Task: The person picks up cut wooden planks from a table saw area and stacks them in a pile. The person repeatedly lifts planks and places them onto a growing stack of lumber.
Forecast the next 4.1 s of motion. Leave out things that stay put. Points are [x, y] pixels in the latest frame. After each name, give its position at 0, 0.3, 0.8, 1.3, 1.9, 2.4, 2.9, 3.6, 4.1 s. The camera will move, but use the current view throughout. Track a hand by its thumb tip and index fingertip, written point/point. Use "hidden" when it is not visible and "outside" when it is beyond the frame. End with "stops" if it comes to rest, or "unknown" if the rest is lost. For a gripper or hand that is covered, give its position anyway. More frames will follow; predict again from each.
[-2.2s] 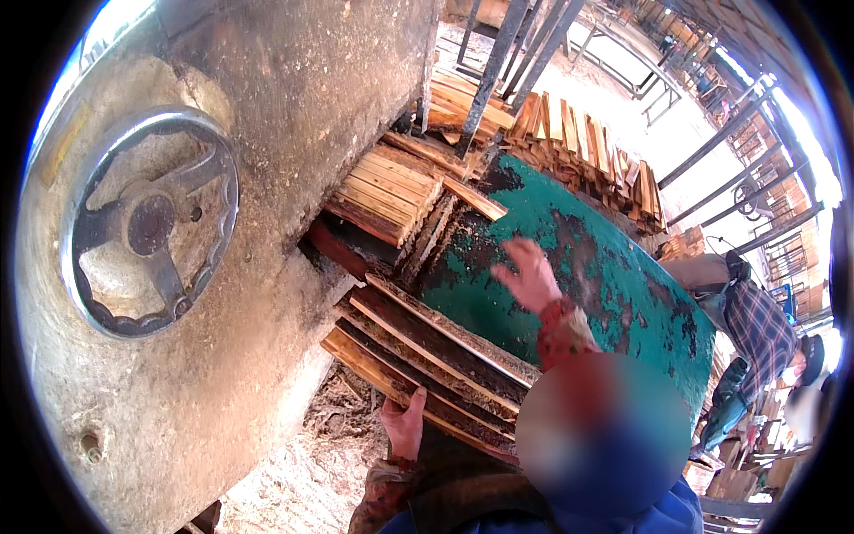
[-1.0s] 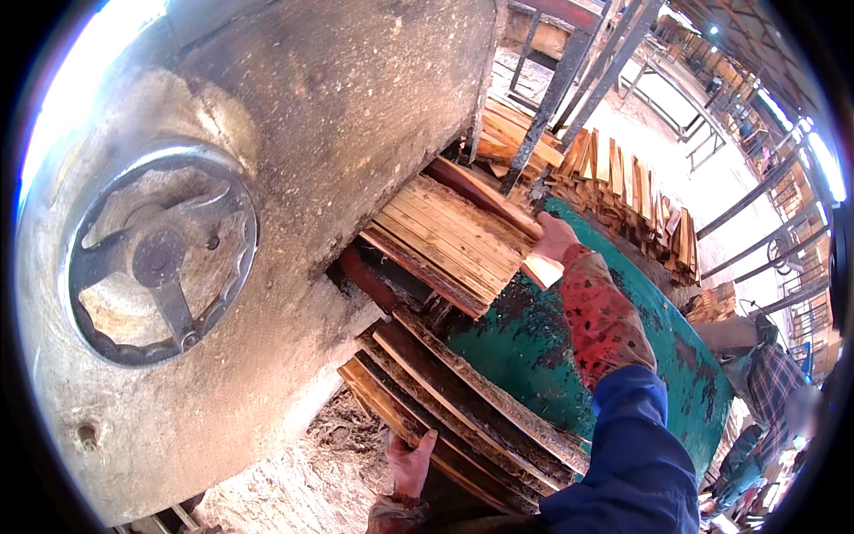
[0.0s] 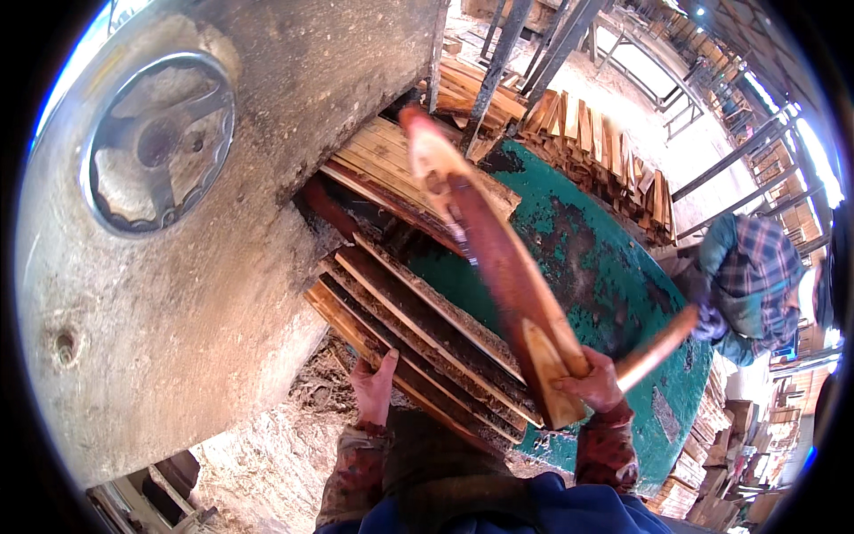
bundle of bark-edged wood offcuts: [416, 344] [404, 362] [413, 363] [416, 358] [410, 357] [405, 365] stops
pointed orange plank with a knot: [496, 260] [405, 302] [427, 322] [428, 349] [412, 347] [409, 358] [406, 357] [397, 352] [399, 352]
left hand: [393, 354]/[384, 342] [389, 356]/[383, 347] [391, 356]/[385, 345] [402, 356]/[389, 346] [399, 363]/[390, 352] [408, 369]/[391, 356] [413, 372]/[395, 360] stops
right hand: [555, 383]/[563, 354] [487, 380]/[504, 373] [516, 412]/[526, 408] [486, 376]/[505, 339] [443, 371]/[465, 324] [450, 373]/[463, 334] [374, 243]/[383, 241] [368, 232]/[373, 225] [370, 222]/[375, 213]

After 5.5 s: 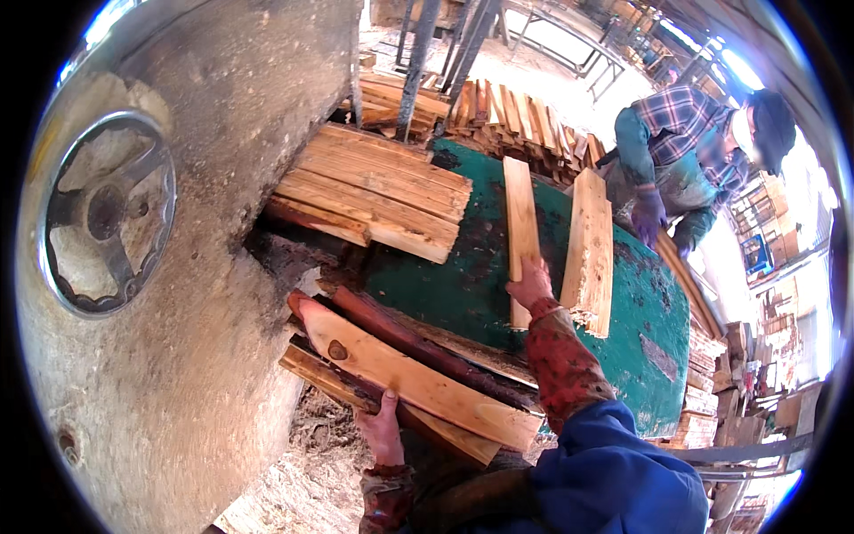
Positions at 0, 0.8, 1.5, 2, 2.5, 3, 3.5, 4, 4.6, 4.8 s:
bundle of bark-edged wood offcuts: [411, 374] [403, 376] [405, 372] [404, 387] [408, 377] [404, 378] [399, 373] [394, 373] [404, 375] [404, 376]
narrow dark red bark strip: [430, 350] [402, 344] [418, 351] [421, 351] [423, 351] [397, 338] [369, 336] [342, 318] [392, 340] [399, 340]
dark bark slab with a pale tip: [318, 220] [328, 230] [389, 265] [403, 328] [403, 375] [390, 367] [396, 367] [392, 366] [401, 367] [402, 368]
reddish bark slab with a pale patch: hidden hidden hidden hidden [292, 216] [292, 216] [292, 216] [292, 216] [305, 220] [319, 229]
right hand: [510, 284]/[523, 257] [368, 252]/[371, 232] [501, 305]/[503, 299] [555, 390]/[541, 382] [542, 420]/[540, 406] [457, 402]/[453, 369] [337, 266]/[334, 236] [328, 255]/[317, 225] [335, 234]/[326, 214] [343, 244]/[339, 234]

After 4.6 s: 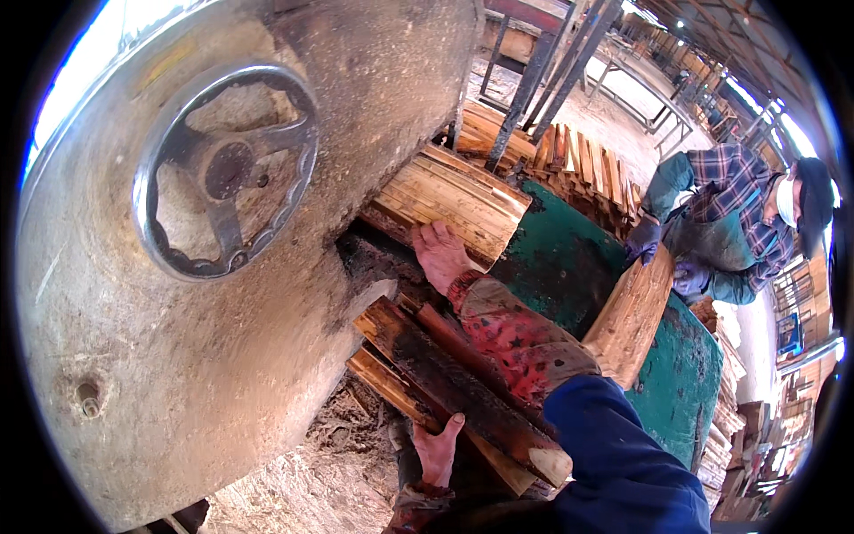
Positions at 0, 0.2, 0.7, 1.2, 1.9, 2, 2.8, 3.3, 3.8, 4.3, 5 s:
bundle of bark-edged wood offcuts: [460, 398] [459, 398] [463, 401] [464, 404] [463, 413] [462, 415] [454, 456] [498, 494] outside outside outside
dark bark slab with a pale tip: [460, 390] [459, 390] [453, 398] [460, 412] [456, 421] [455, 423] [432, 466] [472, 506] outside outside outside
reddish bark slab with a pale patch: [407, 234] [418, 245] [503, 305] [506, 372] [505, 404] [505, 408] [499, 468] [542, 518] outside outside hidden
left hand: [461, 416]/[431, 399] [458, 416]/[428, 399] [451, 417]/[425, 403] [439, 412]/[421, 404] [433, 434]/[445, 416] [430, 435]/[446, 417] [414, 469]/[438, 456] [430, 507]/[454, 484] outside/[527, 533] outside outside
right hand: [422, 251]/[417, 230] [428, 263]/[426, 252] [558, 355]/[556, 338] [542, 409]/[543, 366] [513, 423]/[514, 402] [511, 427]/[514, 405] [483, 486]/[491, 455] outside/[529, 508] outside outside outside

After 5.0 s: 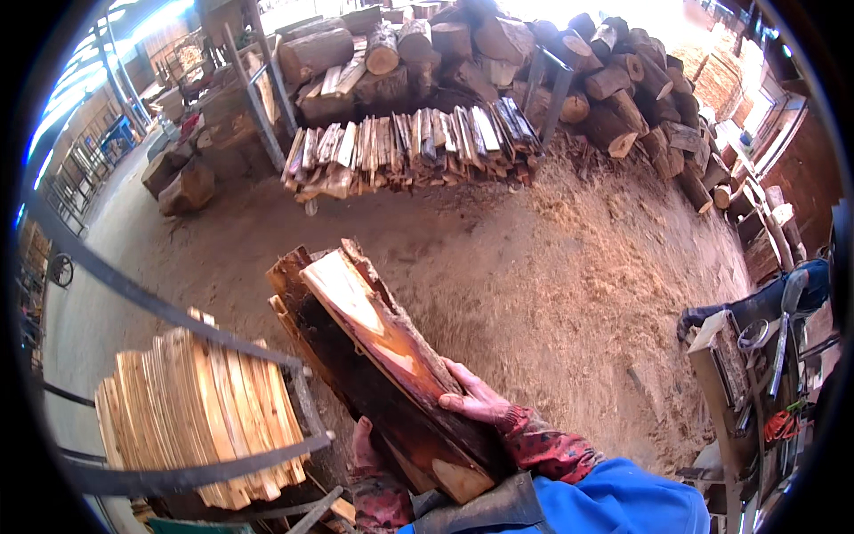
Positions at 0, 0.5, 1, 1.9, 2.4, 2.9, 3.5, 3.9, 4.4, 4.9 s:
bundle of bark-edged wood offcuts: [387, 371] [355, 267] [357, 199] [361, 164] [310, 146] [308, 157] stops
dark bark slab with a pale tip: [376, 387] [350, 294] [354, 221] [366, 176] [317, 157] [308, 162] [306, 157] [304, 158] [304, 158] hidden
reddish bark slab with a pale patch: [394, 344] [355, 243] [365, 172] [372, 147] [326, 132] [315, 153] hidden hidden hidden hidden
left hand: [362, 422]/[378, 403] [326, 291]/[346, 284] [329, 199]/[346, 206] [344, 156]/[353, 167] [296, 123]/[295, 141] [307, 160]/[293, 153] [301, 172]/[288, 167] [310, 243]/[297, 259] [365, 281]/[369, 300] [429, 337]/[434, 335]
right hand: [440, 406]/[438, 362] [388, 266]/[397, 248] [378, 187]/[391, 187] [377, 154]/[380, 163] [326, 153]/[326, 163] [315, 169]/[325, 160] [341, 189]/[348, 187] [356, 185]/[362, 187] [417, 193]/[420, 194] [380, 245]/[378, 245]

